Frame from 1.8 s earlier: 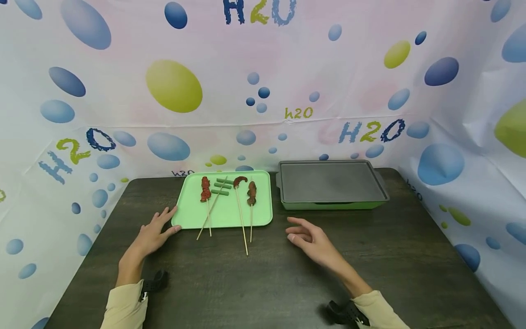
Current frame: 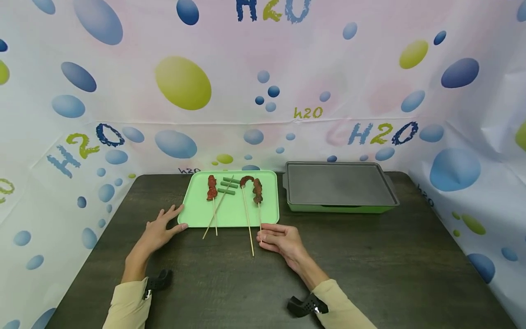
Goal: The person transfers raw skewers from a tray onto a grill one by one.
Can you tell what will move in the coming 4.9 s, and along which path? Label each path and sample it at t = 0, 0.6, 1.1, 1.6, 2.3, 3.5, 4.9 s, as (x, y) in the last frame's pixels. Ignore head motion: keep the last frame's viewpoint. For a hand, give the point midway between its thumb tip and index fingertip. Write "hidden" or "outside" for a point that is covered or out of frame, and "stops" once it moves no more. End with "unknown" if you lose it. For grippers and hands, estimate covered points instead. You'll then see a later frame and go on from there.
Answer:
brown meat skewer: (258, 196) (281, 180) (295, 179) (303, 182) stops
curved dark red tentacle skewer: (246, 203) (246, 203) (246, 203) (246, 203) (246, 203) (246, 203) (257, 185)
right hand: (261, 231) (285, 217) (300, 214) (308, 214) (312, 208) (259, 231) (264, 229)

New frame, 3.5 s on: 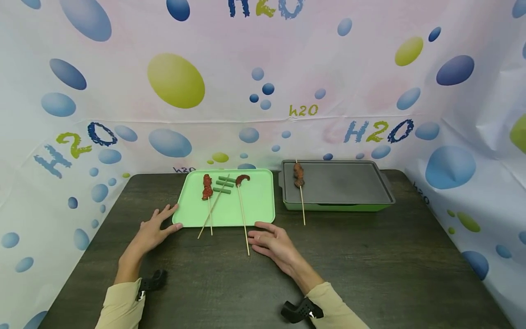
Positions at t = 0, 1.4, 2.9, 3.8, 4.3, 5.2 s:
curved dark red tentacle skewer: (241, 202) (252, 185) (321, 186) stops
right hand: (255, 230) (259, 229) (326, 225) (333, 219) (318, 214) (228, 234)

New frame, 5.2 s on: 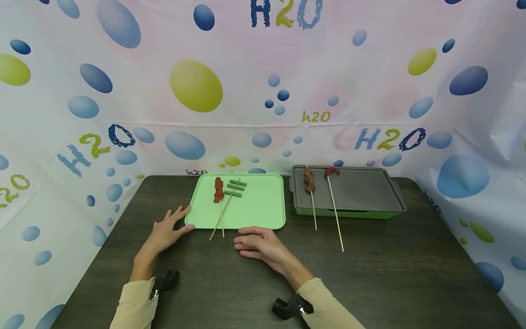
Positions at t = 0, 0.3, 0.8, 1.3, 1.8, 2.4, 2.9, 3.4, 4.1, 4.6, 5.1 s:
red meat skewer: (219, 196) (219, 196) (219, 196) (219, 192) (242, 184) (289, 178) (326, 170) (349, 177) (359, 185) stops
right hand: (240, 236) (226, 233) (220, 227) (223, 230) (253, 230) (303, 228) (342, 218) (365, 220) (375, 225) (377, 224) (364, 210)

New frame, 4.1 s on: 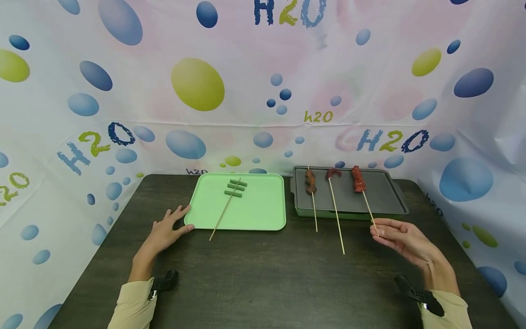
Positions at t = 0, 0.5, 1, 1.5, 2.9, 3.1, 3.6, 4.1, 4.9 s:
green vegetable skewer: (232, 194) (232, 194) (232, 194) (232, 194) (232, 194) (233, 193) (238, 192) (243, 188) (278, 179)
right hand: (377, 227) (379, 226) (367, 212) (304, 230) (218, 223) (220, 221) (232, 221) (242, 225) (285, 222)

